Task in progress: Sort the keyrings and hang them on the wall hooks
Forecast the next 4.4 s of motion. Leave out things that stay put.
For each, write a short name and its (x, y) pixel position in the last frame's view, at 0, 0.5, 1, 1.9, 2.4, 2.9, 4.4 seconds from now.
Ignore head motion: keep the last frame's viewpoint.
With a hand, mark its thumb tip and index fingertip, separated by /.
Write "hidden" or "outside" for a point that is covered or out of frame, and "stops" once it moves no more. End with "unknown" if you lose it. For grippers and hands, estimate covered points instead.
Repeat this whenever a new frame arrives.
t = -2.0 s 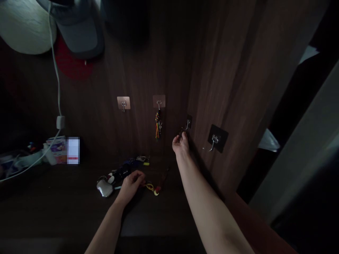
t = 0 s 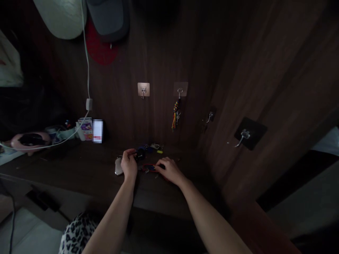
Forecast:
keyring with red cord: (150, 168) (158, 171) (158, 171) (158, 171) (158, 171) (158, 171) (157, 159)
left hand: (131, 156)/(134, 151) (136, 157)/(137, 149) (148, 160)/(151, 158) (142, 159)/(148, 155) (147, 165)/(152, 161) (137, 161)/(142, 157) (143, 151)/(144, 153)
right hand: (155, 167)/(154, 169) (164, 156)/(166, 166) (172, 156)/(169, 155) (171, 156)/(168, 156) (170, 155)/(167, 156) (164, 169)/(165, 169) (161, 156)/(156, 160)

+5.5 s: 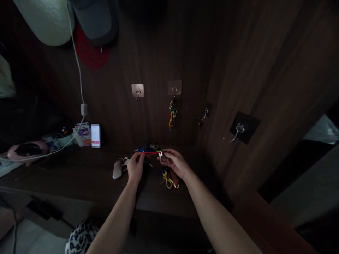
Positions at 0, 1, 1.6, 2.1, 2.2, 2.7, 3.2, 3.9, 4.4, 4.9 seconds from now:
keyring with red cord: (156, 155) (152, 161) (159, 153) (176, 119) (177, 114) (175, 109) stops
left hand: (144, 154)/(145, 155) (151, 158)/(152, 159) (150, 156)/(150, 157) (154, 160)/(156, 162) (154, 160)/(156, 162) (154, 161)/(156, 163) (155, 161)/(156, 163) (154, 161)/(156, 163) stops
right hand: (164, 153)/(163, 151) (152, 165)/(153, 164) (160, 153)/(159, 155) (175, 111)/(176, 114) (175, 106)/(176, 109) (172, 99)/(173, 100) (171, 106)/(173, 109) (175, 127)/(176, 127) (176, 147)/(176, 145) (169, 158)/(170, 159)

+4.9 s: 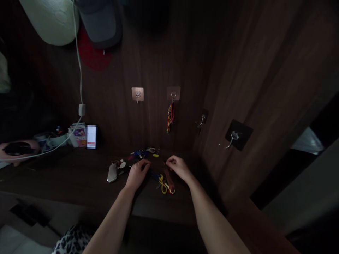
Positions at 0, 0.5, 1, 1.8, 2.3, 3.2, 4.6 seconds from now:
keyring with yellow cord and blue tag: (162, 183) (163, 186) (160, 171) (150, 159) (149, 157) (148, 158) (154, 159)
right hand: (166, 162)/(167, 163) (157, 179)/(159, 176) (159, 163)/(161, 166) (161, 157)/(159, 159) (155, 163)/(154, 165) (157, 162)/(157, 159) (157, 159)/(153, 159)

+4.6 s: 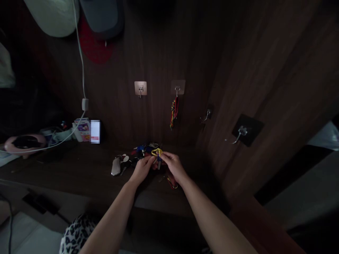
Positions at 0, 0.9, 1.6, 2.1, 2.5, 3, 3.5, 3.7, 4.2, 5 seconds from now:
keyring with yellow cord and blue tag: (157, 154) (173, 130) (176, 103) (175, 106) stops
keyring with brown strap: (172, 180) (172, 180) (172, 180) (172, 180) (172, 180) (172, 180) (172, 180) (172, 180) (178, 166) (177, 155)
left hand: (155, 157)/(157, 165) (156, 157)/(158, 165) (157, 157)/(159, 165) (156, 157)/(159, 165) (157, 157)/(159, 165) (156, 157)/(158, 164) (153, 155)/(155, 162) (152, 154)/(153, 161) (156, 158)/(157, 164) (164, 175)/(164, 174)
right hand: (160, 154)/(156, 154) (174, 132)/(174, 130) (176, 101)/(177, 100) (175, 110)/(177, 111) (175, 119)/(179, 118) (174, 141)/(177, 141) (167, 157)/(167, 156) (161, 166)/(162, 160) (176, 154)/(174, 150) (178, 148)/(179, 144)

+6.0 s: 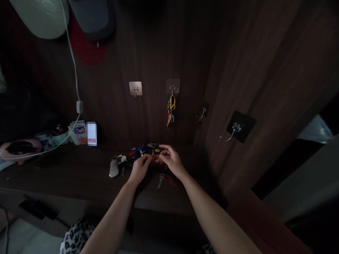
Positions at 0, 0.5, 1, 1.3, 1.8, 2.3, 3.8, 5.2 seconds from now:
keyring with brown strap: (156, 158) (155, 157) (152, 153) (152, 154) (151, 154) (153, 157) (169, 113) (171, 104)
left hand: (152, 158)/(154, 159) (151, 156)/(153, 158) (141, 151)/(143, 151) (141, 151)/(143, 150) (140, 150)/(141, 149) (144, 152)/(146, 150) (155, 158)/(156, 159) (155, 158)/(157, 161)
right hand: (159, 155)/(160, 147) (160, 154)/(159, 147) (163, 153)/(160, 148) (162, 155)/(162, 146) (161, 157)/(161, 148) (158, 157)/(155, 153) (174, 101)/(171, 104) (176, 93)/(174, 99)

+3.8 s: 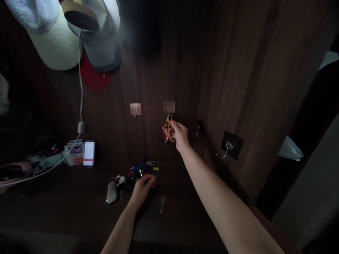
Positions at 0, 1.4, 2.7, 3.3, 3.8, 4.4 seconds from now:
keyring with brown strap: (168, 133) (169, 124) (171, 127) stops
silver key with thin red string: (164, 203) (164, 203) (164, 203) (164, 203) (164, 203) (165, 191)
left hand: (155, 179)/(156, 179) (156, 178)/(157, 181) (156, 179)/(157, 181) (156, 179)/(157, 180) (156, 180)/(157, 180) (162, 191)/(164, 190)
right hand: (172, 122)/(169, 124) (173, 114)/(171, 118) (171, 146)/(172, 146) (171, 169)/(170, 168) (165, 192)/(168, 192) (166, 190)/(166, 191)

